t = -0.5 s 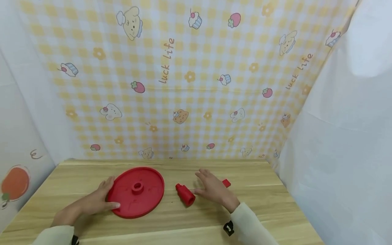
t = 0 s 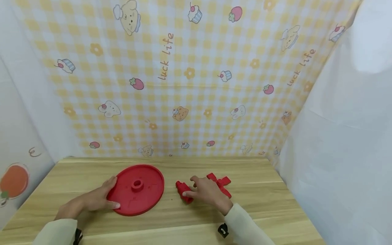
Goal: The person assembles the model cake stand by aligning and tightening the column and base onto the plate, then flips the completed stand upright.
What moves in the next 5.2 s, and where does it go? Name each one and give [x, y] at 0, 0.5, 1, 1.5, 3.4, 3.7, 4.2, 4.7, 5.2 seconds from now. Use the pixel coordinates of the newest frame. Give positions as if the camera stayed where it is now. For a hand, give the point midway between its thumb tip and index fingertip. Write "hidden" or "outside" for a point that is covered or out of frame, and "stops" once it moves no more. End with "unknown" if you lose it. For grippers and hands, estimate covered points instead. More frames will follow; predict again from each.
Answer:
red cylindrical column: [184, 192] [185, 188] [182, 181] [164, 173] [140, 175] stops
right hand: [185, 189] [185, 194] [181, 183] [163, 175] [135, 174] [131, 172] [133, 170] [133, 171] [133, 173]

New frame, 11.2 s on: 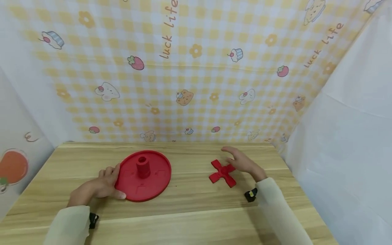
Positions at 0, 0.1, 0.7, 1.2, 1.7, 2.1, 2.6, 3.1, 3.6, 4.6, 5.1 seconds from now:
red cross-shaped base: [222, 173] [222, 173] [223, 174] [219, 172] [212, 168] [199, 161] [174, 156] [151, 156] [143, 153] [138, 154] [140, 156]
right hand: [221, 156] [226, 160] [229, 172] [227, 173] [218, 168] [202, 160] [173, 148] [149, 147] [135, 151] [127, 158] [141, 147]

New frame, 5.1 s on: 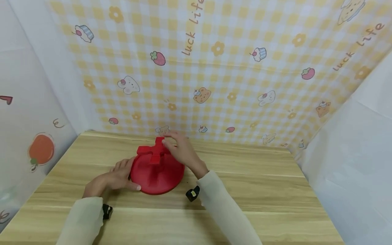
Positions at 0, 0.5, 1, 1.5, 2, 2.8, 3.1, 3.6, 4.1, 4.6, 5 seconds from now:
right hand: [157, 141] [163, 151] [160, 156] [167, 147] [164, 153] [170, 146] [169, 146] [165, 155] [161, 160] [169, 144] [169, 151]

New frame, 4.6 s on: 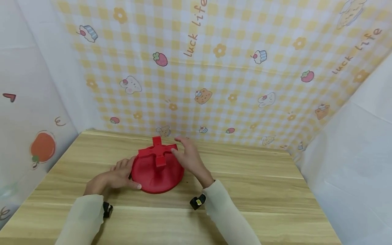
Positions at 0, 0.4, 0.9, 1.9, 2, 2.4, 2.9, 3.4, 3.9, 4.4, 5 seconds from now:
right hand: [169, 144] [169, 151] [165, 163] [170, 151] [170, 153] [164, 163] [157, 164] [168, 151] [165, 158] [160, 163] [152, 164]

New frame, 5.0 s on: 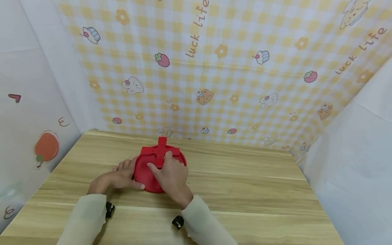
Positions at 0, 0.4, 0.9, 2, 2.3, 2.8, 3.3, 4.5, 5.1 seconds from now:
red round plate: [159, 169] [159, 170] [159, 170] [159, 170] [159, 170] [159, 170] [159, 169] [165, 170] [177, 167]
red cylindrical column: [160, 166] [160, 166] [160, 166] [160, 166] [160, 166] [160, 166] [160, 166] [165, 161] [179, 158]
red cross-shaped base: [161, 151] [160, 151] [161, 151] [161, 150] [161, 150] [161, 150] [161, 150] [166, 151] [180, 148]
left hand: [138, 173] [138, 173] [139, 172] [139, 172] [138, 173] [138, 172] [138, 171] [148, 173] [159, 167]
right hand: [154, 164] [168, 147] [171, 153] [166, 160] [166, 161] [164, 161] [166, 162] [176, 173] [194, 170]

